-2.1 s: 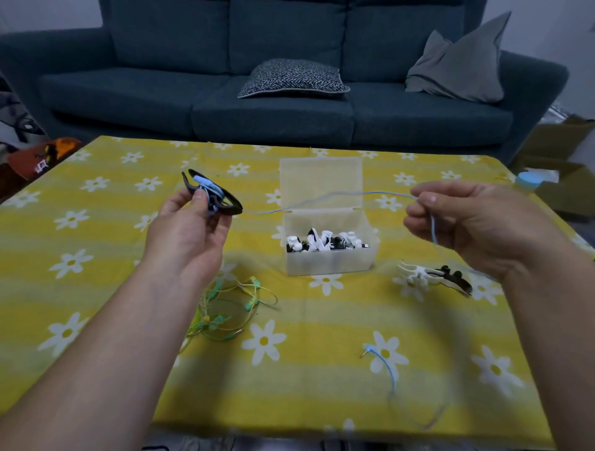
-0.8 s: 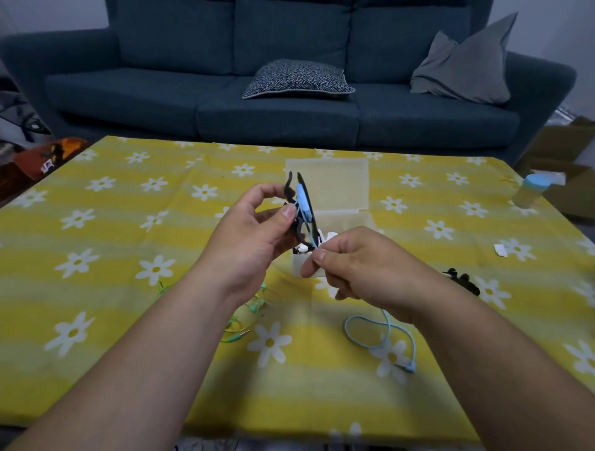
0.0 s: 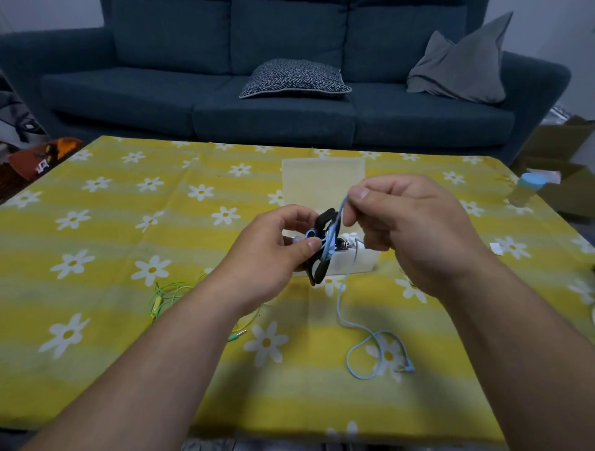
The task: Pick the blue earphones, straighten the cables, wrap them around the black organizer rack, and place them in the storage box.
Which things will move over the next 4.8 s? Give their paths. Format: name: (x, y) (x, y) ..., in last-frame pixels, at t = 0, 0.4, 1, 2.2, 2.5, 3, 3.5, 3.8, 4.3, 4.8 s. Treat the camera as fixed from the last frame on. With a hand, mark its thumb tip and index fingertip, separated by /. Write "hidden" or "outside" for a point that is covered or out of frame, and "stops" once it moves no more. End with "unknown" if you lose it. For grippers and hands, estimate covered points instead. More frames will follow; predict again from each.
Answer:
black organizer rack: (323, 246) (350, 254) (315, 223) (321, 238) (344, 259) (336, 230) (304, 223) (290, 221) (301, 224) (289, 221)
blue earphones: (332, 239) (355, 249) (320, 226) (327, 233) (351, 252) (338, 224) (305, 218) (292, 215) (301, 219) (291, 215)
left hand: (316, 242)/(327, 230) (341, 248)/(353, 235) (306, 213)/(312, 202) (317, 234)/(324, 220) (337, 253)/(347, 240) (327, 224)/(332, 211) (295, 213)/(297, 205) (285, 212)/(291, 211) (290, 214)/(297, 213) (284, 215)/(292, 215)
right hand: (350, 191)/(349, 226) (360, 193)/(359, 223) (326, 245)/(327, 277) (335, 225)/(330, 248) (365, 198)/(362, 222) (328, 251)/(336, 266) (326, 260)/(328, 287) (324, 264)/(331, 291) (324, 254)/(325, 278) (334, 272)/(343, 294)

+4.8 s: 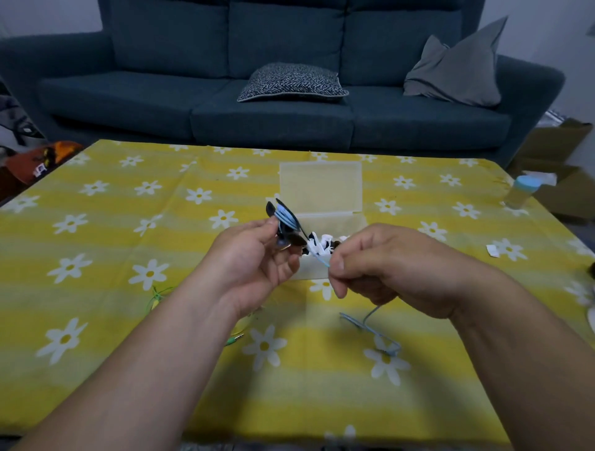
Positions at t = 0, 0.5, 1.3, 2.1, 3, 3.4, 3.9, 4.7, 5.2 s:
black organizer rack: (286, 225) (306, 232) (350, 263) (303, 223) (328, 248) (342, 255) (342, 243) (310, 239) (347, 267)
blue earphones: (288, 219) (306, 227) (354, 258) (303, 218) (335, 247) (346, 251) (342, 237) (316, 235) (351, 262)
left hand: (281, 219)/(289, 219) (296, 222)/(300, 222) (342, 257)/(350, 243) (293, 215)/(296, 209) (325, 249)/(332, 229) (335, 249)/(344, 235) (329, 237)/(337, 222) (309, 230)/(309, 220) (338, 259)/(350, 244)
right hand: (331, 275)/(340, 298) (326, 260)/(332, 288) (362, 204)/(364, 231) (325, 249)/(328, 279) (361, 216)/(356, 233) (362, 206)/(359, 226) (338, 243)/(342, 259) (327, 234)/(321, 259) (365, 205)/(363, 225)

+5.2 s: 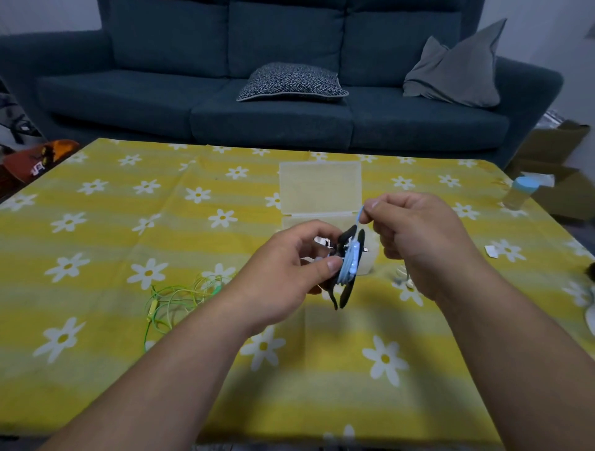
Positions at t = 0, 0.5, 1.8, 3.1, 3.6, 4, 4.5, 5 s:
black organizer rack: (347, 267) (308, 217) (333, 261) (302, 225) (297, 219) (314, 228) (325, 240) (325, 236)
blue earphones: (351, 262) (308, 212) (339, 256) (302, 221) (300, 214) (315, 225) (313, 235) (313, 239)
left hand: (338, 259)/(350, 244) (298, 213)/(302, 202) (327, 255)/(337, 237) (290, 214)/(294, 210) (290, 212)/(290, 203) (319, 223)/(321, 208) (329, 248)/(347, 219) (328, 251)/(337, 255)
right hand: (365, 205)/(363, 225) (324, 255)/(321, 283) (358, 208)/(357, 233) (321, 263)/(311, 281) (314, 244)/(306, 272) (320, 225)/(323, 266) (324, 223)/(338, 268) (323, 221)/(334, 265)

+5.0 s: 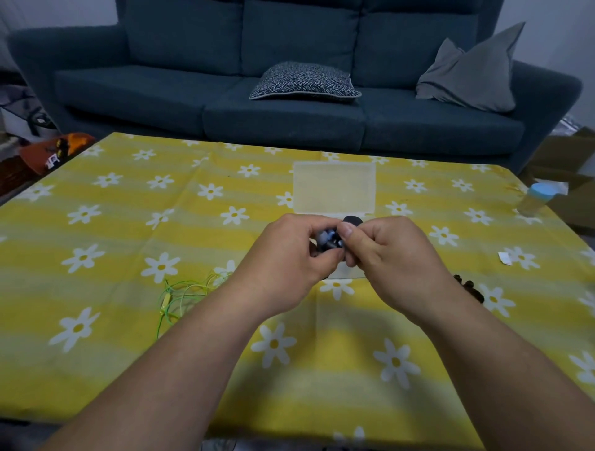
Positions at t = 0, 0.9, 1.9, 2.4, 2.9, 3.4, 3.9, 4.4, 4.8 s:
black organizer rack: (342, 236) (322, 219) (324, 216) (337, 224) (334, 222) (322, 243) (352, 232) (322, 231) (311, 237)
blue earphones: (330, 239) (316, 219) (322, 218) (331, 229) (329, 222) (321, 239) (350, 231) (325, 232) (314, 237)
left hand: (345, 251)/(354, 255) (334, 223)/(339, 201) (332, 232)/(325, 192) (339, 244)/(344, 204) (339, 237)/(346, 197) (323, 253)/(322, 226) (336, 250)/(347, 223) (262, 223)/(262, 208) (242, 219)/(243, 206)
right hand: (340, 222)/(351, 265) (330, 222)/(328, 232) (341, 222)/(340, 243) (343, 230)/(350, 251) (341, 224)/(352, 229) (332, 249)/(326, 240) (348, 248)/(349, 220) (318, 239)/(329, 221) (324, 239)/(320, 226)

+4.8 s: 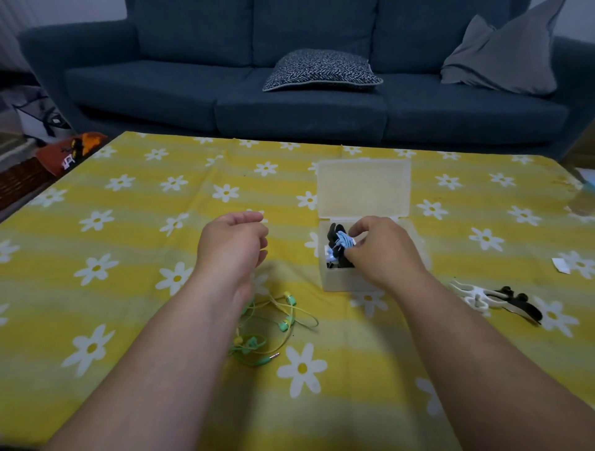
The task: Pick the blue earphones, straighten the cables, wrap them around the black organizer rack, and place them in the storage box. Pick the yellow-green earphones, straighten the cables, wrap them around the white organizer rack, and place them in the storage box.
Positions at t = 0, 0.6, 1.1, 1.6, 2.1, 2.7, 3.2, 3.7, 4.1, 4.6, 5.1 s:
yellow-green earphones: (263, 327) (263, 327) (263, 327) (256, 334) (276, 311) (340, 316) (328, 284) (315, 283) (322, 284) (302, 281) (299, 297)
left hand: (265, 229)/(265, 214) (256, 229)/(258, 215) (240, 251)/(249, 242) (266, 258)/(266, 265) (294, 263)/(294, 267) (337, 283)/(361, 255) (304, 260)/(305, 248) (270, 255)/(266, 237) (277, 246)/(287, 244) (262, 248)/(260, 236) (274, 231)/(278, 242)
right hand: (355, 247)/(349, 233) (362, 257)/(361, 262) (281, 271)/(278, 266) (321, 225)/(315, 229) (477, 300)/(489, 310) (394, 238)/(388, 276) (455, 216)/(479, 247) (390, 272)/(400, 285) (398, 254)/(383, 272) (467, 215)/(496, 232) (450, 311)/(461, 311)

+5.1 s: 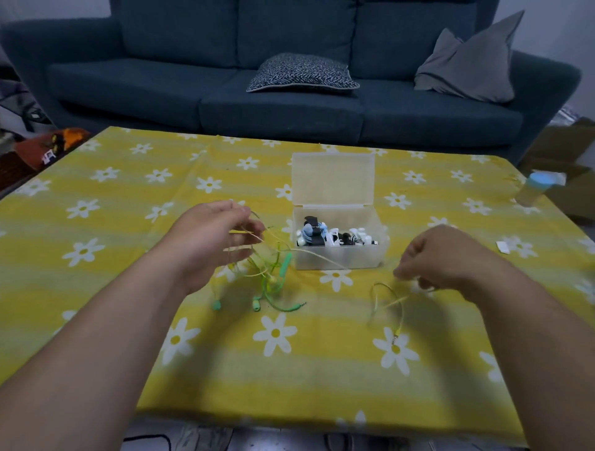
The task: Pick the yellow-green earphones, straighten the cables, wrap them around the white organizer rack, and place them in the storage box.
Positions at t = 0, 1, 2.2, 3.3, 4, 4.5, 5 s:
yellow-green earphones: (272, 268) (310, 267) (312, 265) (314, 262) (320, 263) (321, 264) (311, 273)
left hand: (250, 209)/(253, 218) (281, 244)/(273, 227) (298, 221)/(306, 226) (314, 247)/(308, 231) (315, 244)/(318, 236) (293, 229)/(305, 218) (217, 207)/(232, 207)
right hand: (400, 277)/(408, 277) (356, 218)/(367, 234) (367, 209)/(386, 224) (332, 223)/(363, 213) (334, 242)/(367, 222) (345, 221)/(379, 219) (383, 211)/(414, 208)

